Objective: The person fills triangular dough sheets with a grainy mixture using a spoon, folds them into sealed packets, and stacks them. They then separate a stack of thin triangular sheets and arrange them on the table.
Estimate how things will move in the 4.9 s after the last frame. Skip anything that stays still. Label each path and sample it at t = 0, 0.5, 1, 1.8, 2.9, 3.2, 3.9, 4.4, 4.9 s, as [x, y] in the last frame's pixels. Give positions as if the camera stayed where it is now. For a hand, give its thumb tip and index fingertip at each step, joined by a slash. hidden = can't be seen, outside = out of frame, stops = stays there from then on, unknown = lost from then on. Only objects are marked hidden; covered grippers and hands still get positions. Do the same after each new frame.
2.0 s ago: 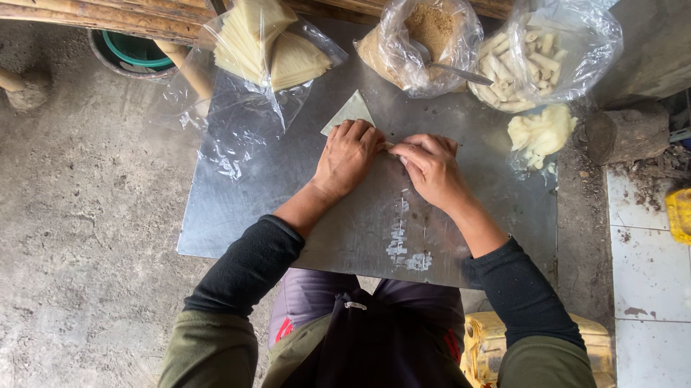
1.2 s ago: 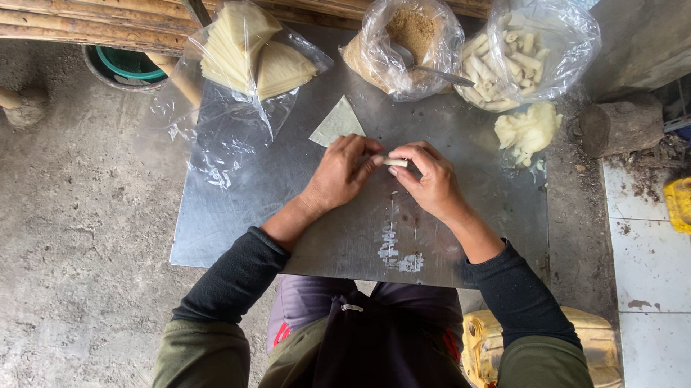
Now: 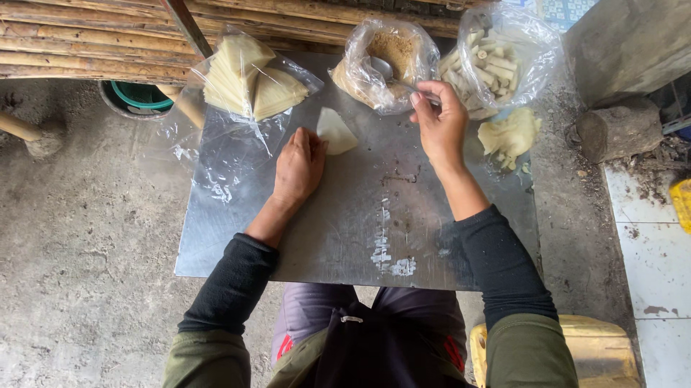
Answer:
triangular dough wrapper: [336, 133] [403, 139] [375, 174] [363, 175] stops
metal spoon: [402, 83] [422, 77] [415, 86] [424, 80] [390, 172] [389, 173] [431, 127] [404, 87] [404, 87]
left hand: [328, 139]/[315, 136] [390, 139]/[391, 131] [363, 178]/[358, 171] [347, 174]/[342, 165] [330, 160]/[332, 157] [332, 161]/[333, 158] [333, 161]/[334, 156] [341, 168]/[339, 156] [347, 177]/[346, 159]
right hand: [412, 89]/[417, 81] [439, 88]/[437, 77] [432, 89]/[429, 83] [459, 89]/[451, 84] [425, 177]/[417, 172] [423, 179]/[416, 176] [476, 138]/[473, 135] [419, 110]/[446, 78] [384, 184]/[385, 178]

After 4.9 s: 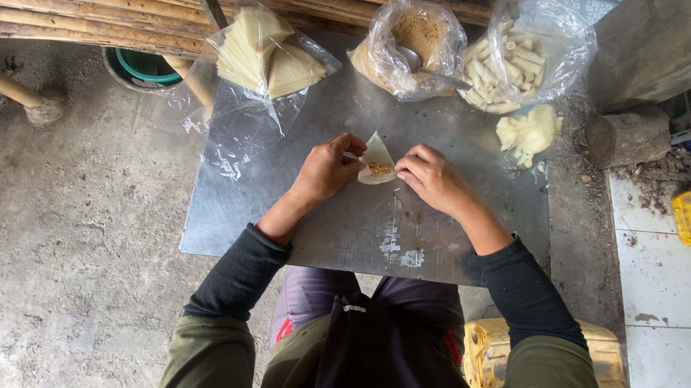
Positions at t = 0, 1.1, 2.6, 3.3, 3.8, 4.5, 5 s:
left hand: [360, 165]/[360, 147] [364, 166]/[365, 153] [367, 168]/[368, 156] [373, 170]/[372, 163] [377, 177]/[375, 166] [372, 174]/[375, 162] [371, 170]/[371, 163]
right hand: [399, 176]/[400, 169] [396, 179]/[397, 174] [394, 166]/[395, 162] [381, 174]/[380, 169] stops

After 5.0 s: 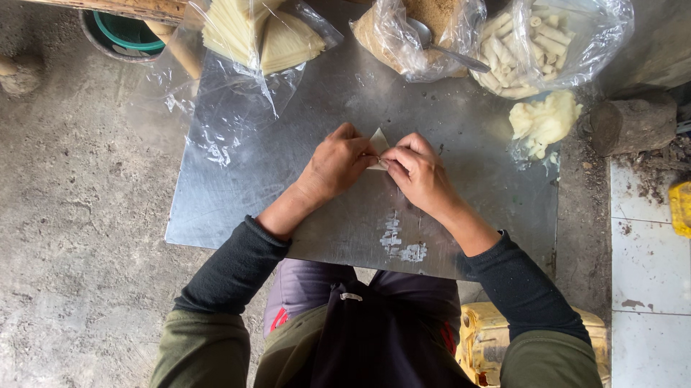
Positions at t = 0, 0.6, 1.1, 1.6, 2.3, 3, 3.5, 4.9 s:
triangular dough wrapper: [378, 150] [378, 147] [377, 149] [377, 149] [377, 144] [376, 145] [373, 130] hidden
left hand: [373, 158]/[372, 151] [373, 170]/[369, 161] [375, 165]/[368, 158] [373, 156]/[366, 154] [375, 149]/[367, 143] [372, 140]/[368, 136] [368, 133]/[371, 118] [136, 83]/[130, 75]
right hand: [387, 162]/[386, 158] [377, 172]/[380, 165] [375, 169]/[382, 162] [377, 167]/[382, 156] [379, 158]/[383, 153] [384, 151]/[386, 146] [373, 148]/[380, 112] [382, 145]/[381, 136]

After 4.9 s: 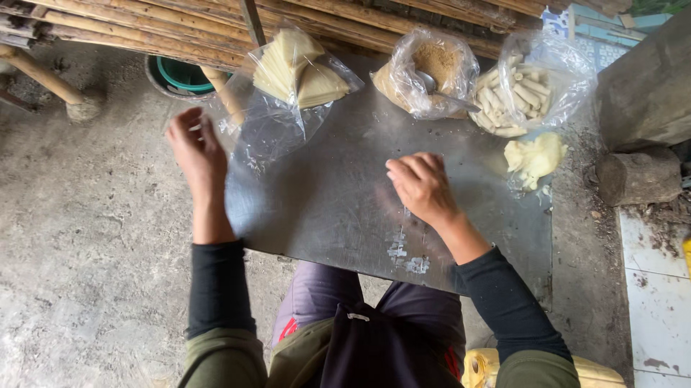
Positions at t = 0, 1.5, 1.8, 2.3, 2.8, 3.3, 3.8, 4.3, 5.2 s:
clear plastic bag of dough sheets: [294, 86] [293, 87] [297, 85] [298, 78] [299, 76] stops
left hand: [204, 110]/[200, 104] [299, 151]/[281, 104] [277, 116]/[285, 95] [311, 93]/[313, 72] [306, 88]/[316, 66] [309, 61]/[302, 59] [315, 68]/[316, 65] [304, 71]/[306, 51] [317, 77]/[312, 75]

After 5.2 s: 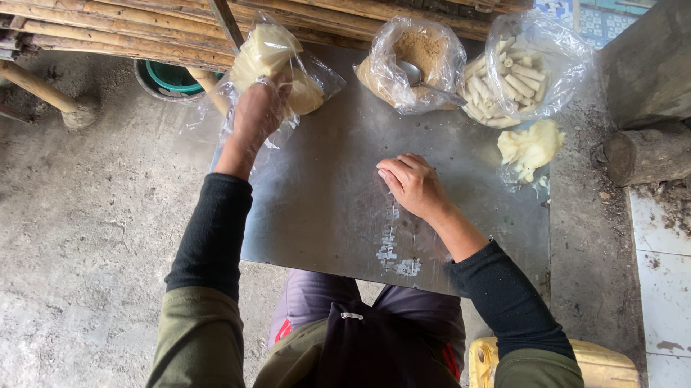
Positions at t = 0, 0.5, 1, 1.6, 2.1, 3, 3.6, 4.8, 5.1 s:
clear plastic bag of dough sheets: [275, 80] [275, 79] [275, 78] [272, 96] [272, 87] stops
small stack of triangular dough sheets: hidden hidden hidden [284, 139] [194, 210] [308, 102] [378, 155] [386, 158] [379, 159]
left hand: [293, 79]/[289, 77] [311, 86]/[315, 74] [302, 101]/[298, 84] [277, 148]/[277, 137] [177, 219]/[173, 208] [315, 90]/[318, 84] [374, 149]/[379, 136] [372, 157]/[376, 152] [377, 163]/[377, 151]
right hand: [382, 170]/[382, 168] [382, 170]/[383, 167] [382, 170]/[383, 167] [381, 171]/[382, 167] [383, 170]/[384, 167] [383, 169]/[384, 165] [393, 164]/[394, 142] [395, 160]/[394, 157] [392, 164]/[390, 162]

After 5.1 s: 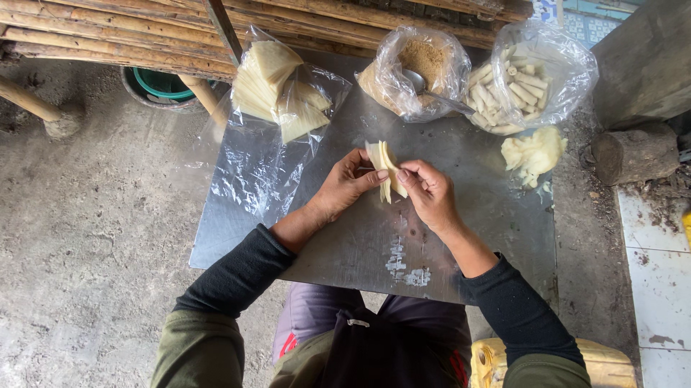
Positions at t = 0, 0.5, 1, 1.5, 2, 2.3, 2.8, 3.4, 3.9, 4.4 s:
small stack of triangular dough sheets: [385, 169] [382, 168] [385, 167] [380, 172] [316, 142] [313, 139] [321, 139] [331, 140] [346, 134] [346, 132]
thin triangular dough sheet: hidden hidden [393, 165] [394, 166] [460, 139] [372, 133] [358, 131] [360, 130] [364, 124] [364, 124]
left hand: [384, 174]/[382, 161] [384, 174]/[382, 163] [382, 171]/[386, 166] [384, 173]/[380, 166] [311, 124]/[311, 116] [309, 121]/[309, 112] [319, 123]/[319, 118] [312, 119]/[325, 122] [328, 130]/[345, 128] [336, 135]/[346, 131]
right hand: [399, 174]/[396, 173] [397, 177]/[394, 175] [398, 176]/[398, 176] [390, 181]/[392, 172] [460, 138]/[464, 135] [371, 142]/[370, 136] [359, 148]/[354, 143] [353, 149]/[357, 143] [345, 159]/[350, 139] [351, 151]/[355, 141]

